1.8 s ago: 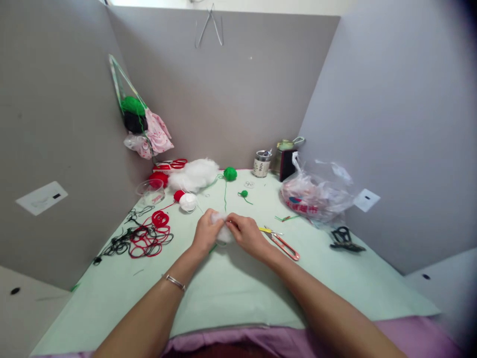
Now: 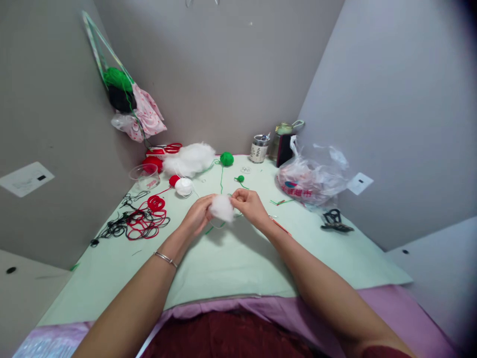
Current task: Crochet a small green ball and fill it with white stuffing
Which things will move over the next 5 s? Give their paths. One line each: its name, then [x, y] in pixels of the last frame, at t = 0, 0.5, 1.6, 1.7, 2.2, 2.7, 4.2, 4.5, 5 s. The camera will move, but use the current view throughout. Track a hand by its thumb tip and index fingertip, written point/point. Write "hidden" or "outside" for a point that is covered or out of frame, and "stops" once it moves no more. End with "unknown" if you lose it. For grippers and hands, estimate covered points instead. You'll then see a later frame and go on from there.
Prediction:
small tuft of white stuffing: [222, 208] [230, 214] [223, 222] [224, 221] [224, 208] [233, 209] [221, 223] [225, 218] [220, 222]
left hand: [221, 196]/[223, 200] [224, 200]/[225, 198] [225, 205]/[217, 204] [224, 204]/[216, 203] [226, 202]/[226, 201] [231, 205]/[228, 207] [225, 204]/[215, 203] stops
right hand: [229, 201]/[234, 204] [227, 205]/[229, 208] [228, 209]/[228, 211] [225, 209]/[227, 211] [232, 201]/[236, 203] unknown

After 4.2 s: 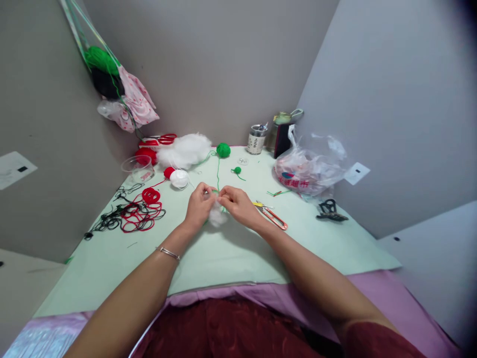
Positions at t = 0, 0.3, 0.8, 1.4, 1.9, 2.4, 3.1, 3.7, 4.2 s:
small tuft of white stuffing: [217, 214] [221, 209] [216, 213] [218, 213] [223, 208] [218, 212] [222, 206] [221, 208] [218, 215]
right hand: [221, 197]/[223, 201] [223, 194]/[226, 199] [222, 198]/[221, 202] [226, 184]/[231, 191] [225, 195]/[229, 199] [221, 201]/[223, 203] [225, 194]/[227, 198] [222, 196]/[229, 200] [219, 200]/[224, 203]

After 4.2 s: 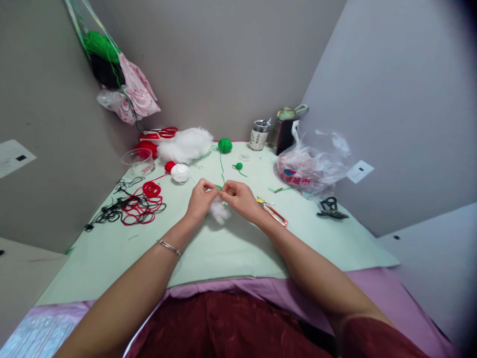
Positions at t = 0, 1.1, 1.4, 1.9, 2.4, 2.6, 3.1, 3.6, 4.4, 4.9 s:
left hand: [220, 189]/[214, 188] [222, 186]/[217, 187] [223, 189]/[213, 187] [223, 188]/[218, 188] [218, 190]/[212, 187] [221, 186]/[215, 187] [218, 190]/[212, 185] [220, 186]/[218, 183] [221, 190]/[217, 187] [220, 185]/[223, 181]
right hand: [220, 195]/[225, 198] [222, 187]/[229, 194] [223, 191]/[225, 195] [225, 187]/[231, 194] [220, 197]/[224, 199] [224, 190]/[228, 195] [219, 195]/[222, 200] [226, 182]/[230, 185] [221, 193]/[225, 199] [225, 187]/[231, 194]

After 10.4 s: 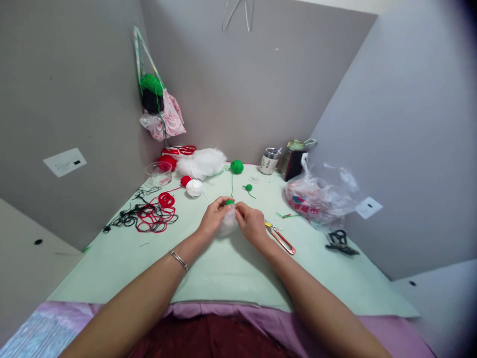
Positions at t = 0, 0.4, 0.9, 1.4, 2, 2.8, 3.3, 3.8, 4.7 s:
small tuft of white stuffing: [227, 222] [227, 221] [228, 222] [220, 224] [226, 223] [224, 227] [225, 222] [235, 225] [236, 227]
right hand: [235, 211]/[234, 216] [230, 209]/[230, 216] [235, 208]/[237, 215] [232, 210]/[230, 212] [239, 206]/[240, 201] [235, 210]/[237, 216] [237, 204]/[242, 213] stops

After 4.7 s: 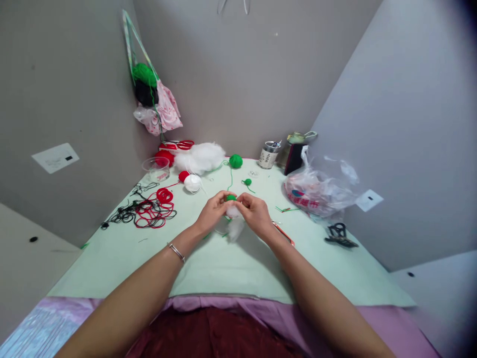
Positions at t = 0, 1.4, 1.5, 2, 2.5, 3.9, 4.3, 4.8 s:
small tuft of white stuffing: [235, 222] [235, 224] [238, 225] [228, 226] [220, 226] [224, 225] [219, 229] [226, 224]
right hand: [235, 203]/[237, 208] [233, 205]/[236, 211] [236, 203]/[238, 209] [229, 207]/[230, 212] [234, 202]/[236, 200] [233, 202]/[236, 210] [229, 209]/[230, 215] [235, 202]/[237, 210]

